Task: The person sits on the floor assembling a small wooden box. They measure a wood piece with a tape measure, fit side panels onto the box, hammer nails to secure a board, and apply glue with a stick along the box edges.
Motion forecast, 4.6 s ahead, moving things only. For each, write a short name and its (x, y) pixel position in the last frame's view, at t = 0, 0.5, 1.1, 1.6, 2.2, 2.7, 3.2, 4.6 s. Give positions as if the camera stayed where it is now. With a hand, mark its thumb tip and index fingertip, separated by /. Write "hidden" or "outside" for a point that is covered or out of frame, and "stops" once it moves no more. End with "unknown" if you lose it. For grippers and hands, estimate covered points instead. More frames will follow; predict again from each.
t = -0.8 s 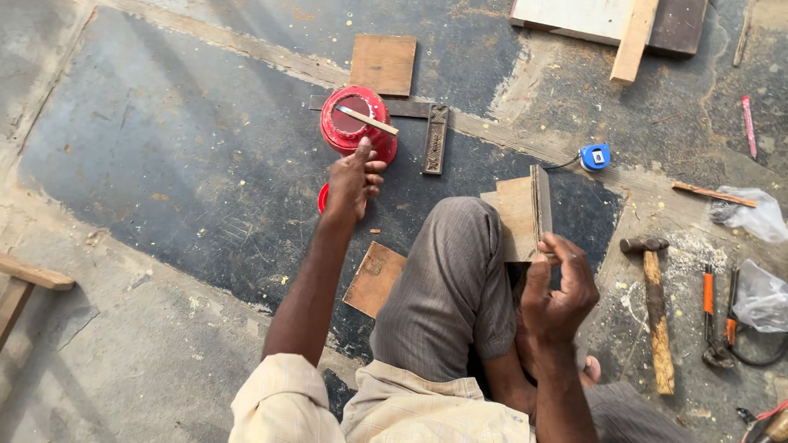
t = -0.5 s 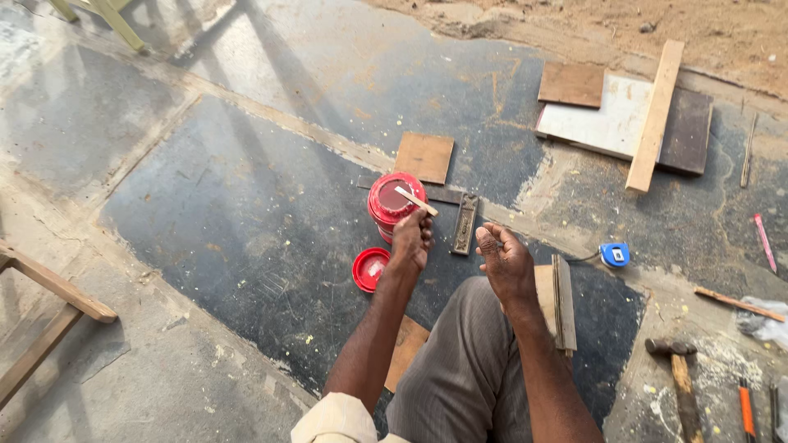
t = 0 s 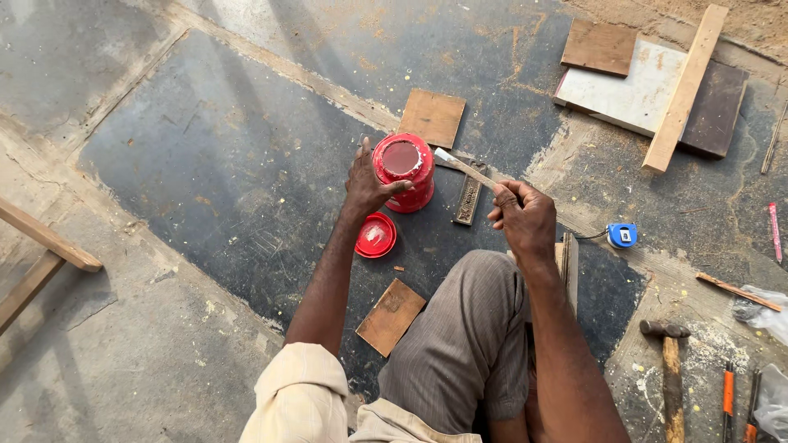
thin wooden glue stick: (470, 171) (445, 174) (465, 169) (470, 177) (648, 252) (648, 305) (643, 274) (645, 326)
red plastic glue jar: (404, 172) (425, 175) (430, 173) (407, 176) (405, 183) stops
partly assembled wooden box: (564, 271) (564, 271) (564, 271) (564, 271) (564, 271) (574, 297) stops
left hand: (416, 183)/(368, 134) (444, 211)/(428, 156) (442, 204)/(420, 148) (422, 190)/(384, 141) (525, 236)/(542, 216) (577, 262)/(571, 255) (590, 260)/(586, 256) (589, 254)/(587, 251)
right hand: (497, 188)/(493, 186) (446, 171)/(451, 172) (487, 171)/(486, 174) (493, 184)/(493, 187) (672, 291)/(664, 282) (676, 343)/(668, 330) (680, 304)/(675, 291) (678, 363)/(682, 346)

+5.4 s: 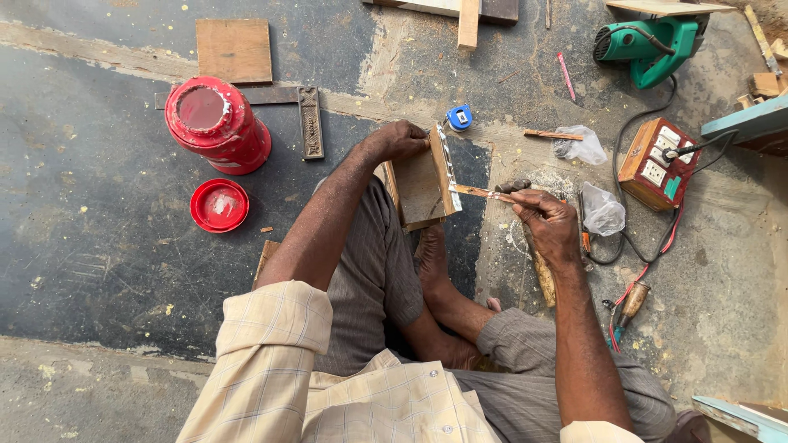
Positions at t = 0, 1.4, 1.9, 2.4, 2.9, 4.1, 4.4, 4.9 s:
thin wooden glue stick: (486, 193) (493, 148) (490, 215) (483, 190) (487, 202) (477, 118) (471, 134) (478, 132)
right hand: (516, 210)/(514, 196) (522, 172)/(518, 163) (523, 226)/(517, 217) (504, 208)/(500, 199) (516, 213)/(511, 202) (498, 142)/(496, 132) (495, 150)/(493, 139) (497, 155)/(496, 143)

